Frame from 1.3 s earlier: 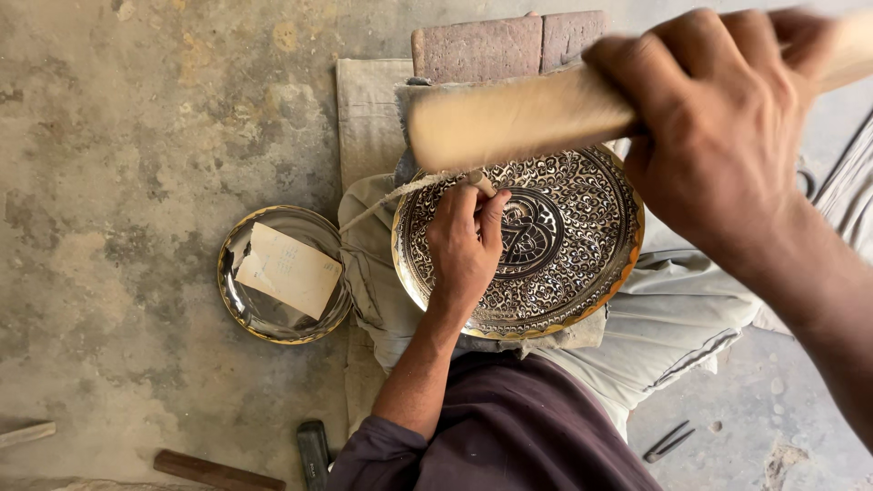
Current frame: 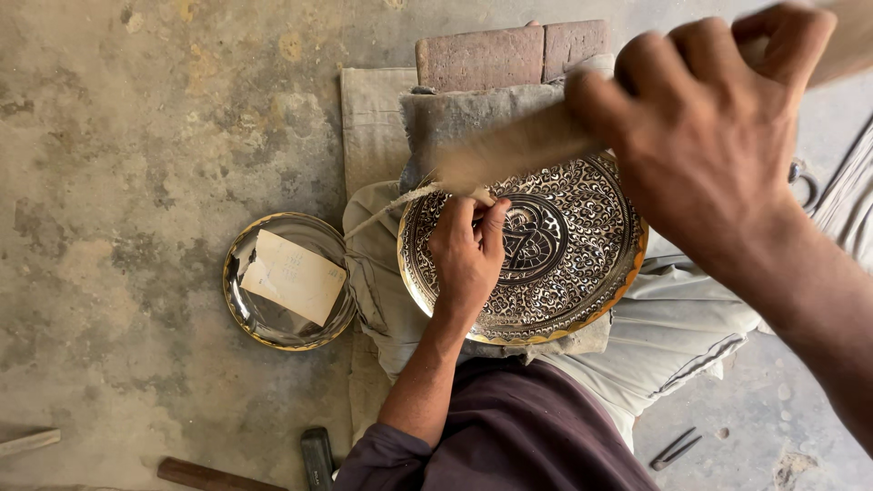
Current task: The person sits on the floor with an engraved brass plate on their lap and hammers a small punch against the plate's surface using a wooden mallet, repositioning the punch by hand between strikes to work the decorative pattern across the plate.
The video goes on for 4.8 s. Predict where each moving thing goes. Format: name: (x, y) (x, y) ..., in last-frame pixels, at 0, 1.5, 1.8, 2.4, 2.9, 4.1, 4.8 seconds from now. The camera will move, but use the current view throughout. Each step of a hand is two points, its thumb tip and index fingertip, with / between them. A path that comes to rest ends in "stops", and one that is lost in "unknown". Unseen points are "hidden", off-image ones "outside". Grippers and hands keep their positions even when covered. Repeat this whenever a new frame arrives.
wooden mallet stick: (668, 98) (743, 285) (753, 266) (732, 243) (724, 229) (732, 195) (737, 195)
small engraving punch: (486, 199) (528, 199) (558, 196) (564, 201) (565, 199) (558, 196) (554, 194)
left hand: (506, 201)/(491, 207) (545, 221)/(537, 194) (559, 219)/(567, 182) (559, 224)/(569, 191) (559, 222)/(562, 192) (554, 218)/(559, 185) (550, 214)/(554, 184)
right hand: (620, 113)/(613, 99) (700, 312)/(733, 296) (710, 308)/(748, 277) (704, 259)/(733, 214) (723, 233)/(723, 197) (704, 224)/(749, 172) (719, 217)/(733, 165)

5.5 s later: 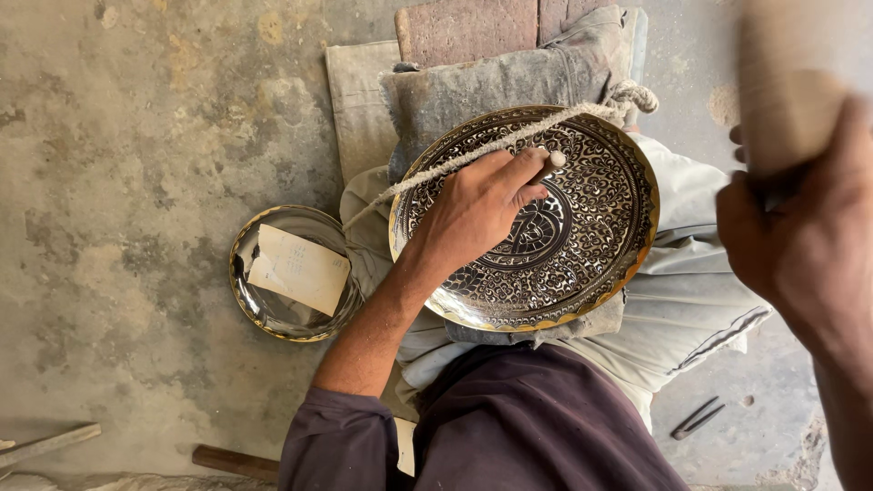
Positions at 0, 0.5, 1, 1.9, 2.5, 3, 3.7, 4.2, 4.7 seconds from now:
wooden mallet stick: (798, 136) (761, 156) (747, 160) (747, 207) (779, 314) (777, 180) (661, 140) (654, 141) (629, 145)
small engraving punch: (546, 169) (541, 170) (537, 170) (505, 182) (459, 245) (486, 211) (498, 185) (494, 198) (500, 190)
left hand: (546, 194)/(547, 157) (541, 193)/(541, 161) (541, 194)/(538, 164) (525, 192)/(518, 175) (482, 244)/(467, 241) (509, 203)/(493, 207) (523, 191)/(512, 189) (519, 197)/(507, 200) (524, 192)/(510, 192)
right hand: (725, 177)/(761, 112) (737, 179)/(752, 112) (727, 199)/(749, 133) (757, 231)/(756, 172) (731, 333)/(769, 307) (788, 210)/(799, 152) (680, 157)/(638, 107) (690, 166)/(650, 101) (649, 152)/(622, 115)

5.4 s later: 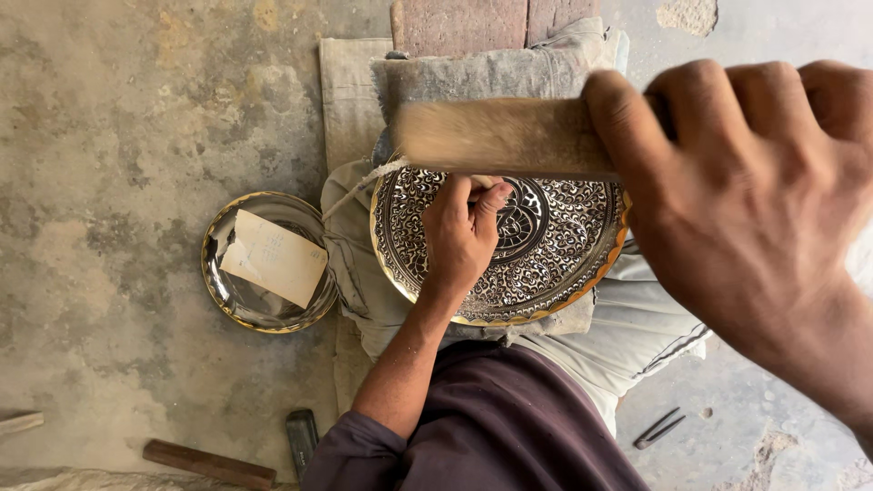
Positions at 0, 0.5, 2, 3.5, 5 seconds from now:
wooden mallet stick: (655, 139) (637, 127) (668, 144) (677, 139) (551, 170)
small engraving punch: (484, 183) (484, 173) (498, 183) (503, 178) hidden
left hand: (506, 186)/(494, 188) (507, 184)/(493, 186) (517, 185)/(503, 183) (518, 183)/(505, 182) (471, 219)/(475, 211)
right hand: (640, 145)/(623, 92) (641, 127)/(612, 85) (684, 146)/(646, 94) (686, 147)/(651, 85) (473, 187)/(464, 134)

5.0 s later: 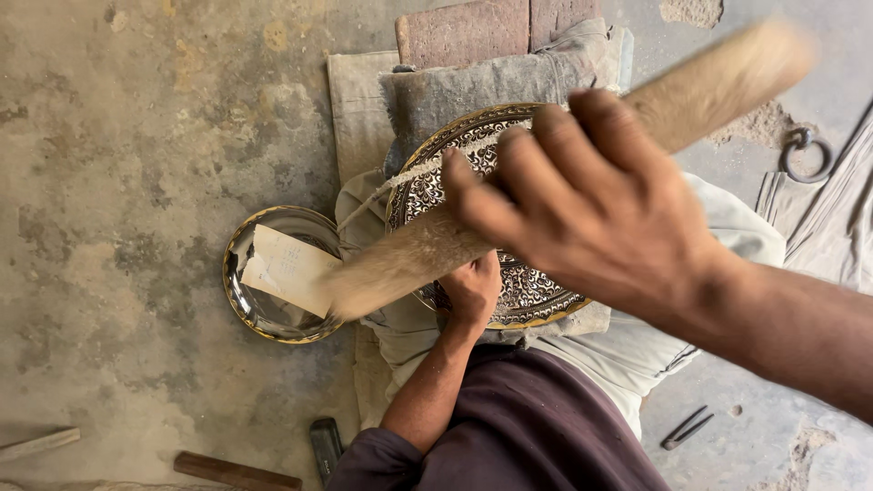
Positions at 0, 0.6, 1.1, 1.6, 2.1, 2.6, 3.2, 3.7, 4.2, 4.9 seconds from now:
wooden mallet stick: (566, 175) (585, 130) (605, 149) (722, 223) (714, 249) (705, 231) (726, 273) (666, 183) (570, 205) (536, 191)
small engraving punch: hidden hidden hidden (561, 183) (586, 200) (534, 175) (561, 183) (503, 181) hidden hidden
left hand: (486, 224)/(489, 216) (492, 222)/(481, 215) (507, 207)/(487, 207) (539, 190)/(562, 175) (553, 194)/(580, 185) (545, 191)/(541, 159) (537, 194)/(568, 170) (517, 186)/(508, 174) (488, 227)/(473, 222) (488, 214)/(469, 210)
right hand: (489, 195)/(478, 144) (481, 200)/(470, 163) (569, 151)/(545, 104) (720, 226)/(737, 188) (696, 262)/(728, 233) (718, 243)/(721, 206) (678, 293)/(726, 266) (671, 173)/(687, 155) (496, 196)/(493, 166) (521, 186)/(512, 150)

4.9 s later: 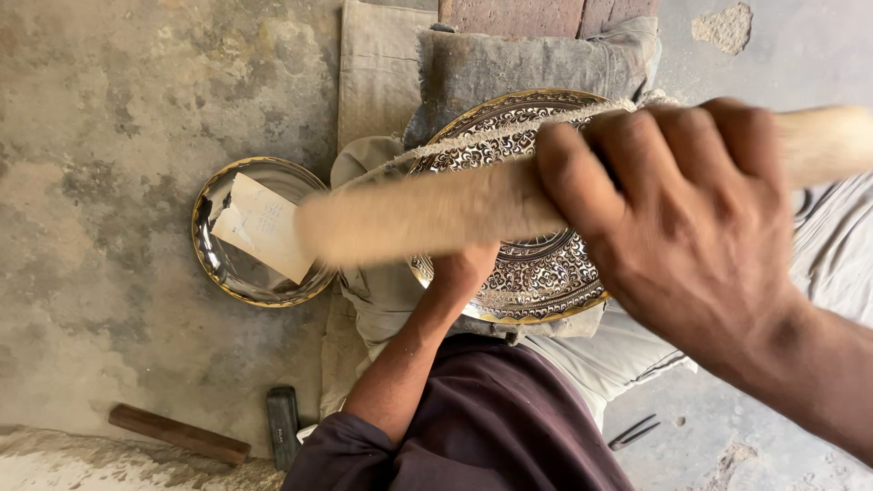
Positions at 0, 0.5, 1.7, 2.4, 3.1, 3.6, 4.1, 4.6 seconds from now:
wooden mallet stick: (593, 187) (667, 116) (727, 291) (669, 317) (663, 309) (708, 306) (678, 290) (724, 311)
small engraving punch: hidden (498, 167) (574, 153) (598, 221) (599, 215) (600, 206) stops
left hand: (504, 202)/(484, 195) (524, 177)/(505, 177) (569, 172)/(581, 140) (573, 203)/(602, 209) (573, 199)/(605, 203) (575, 189)/(604, 193) (572, 185)/(601, 194) (571, 184)/(610, 190)
right hand: (576, 179)/(578, 137) (681, 156)/(672, 86) (680, 315)/(716, 294) (612, 348)/(685, 321) (616, 316)/(684, 303) (632, 317)/(699, 300) (614, 314)/(698, 288) (639, 325)/(729, 310)

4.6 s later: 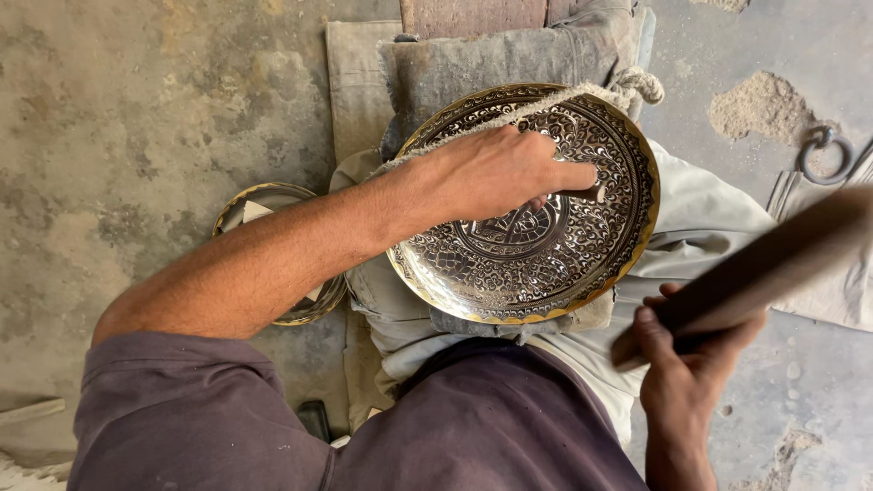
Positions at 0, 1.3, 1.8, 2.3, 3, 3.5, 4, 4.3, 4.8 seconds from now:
wooden mallet stick: (737, 289) (679, 264) (659, 262) (699, 274) (655, 261) (749, 300) (737, 315) (739, 316) (663, 233)
small engraving punch: (581, 192) (576, 187) (577, 187) (577, 184) (575, 180) (308, 245) (336, 281) (333, 253) (328, 182)
left hand: (550, 174)/(592, 176) (544, 173)/(572, 172) (544, 170)/(569, 172) (544, 170)/(576, 168) (550, 173)/(575, 159) (325, 243)/(300, 225) (357, 284)/(334, 264) (353, 251)/(331, 229) (347, 199)/(334, 175)
right hand: (645, 312)/(744, 287) (632, 296)/(705, 250) (635, 301)/(708, 257) (638, 295)/(724, 255) (658, 307)/(693, 252) (704, 301)/(710, 303) (694, 316)/(701, 309) (698, 316)/(709, 310) (610, 264)/(648, 235)

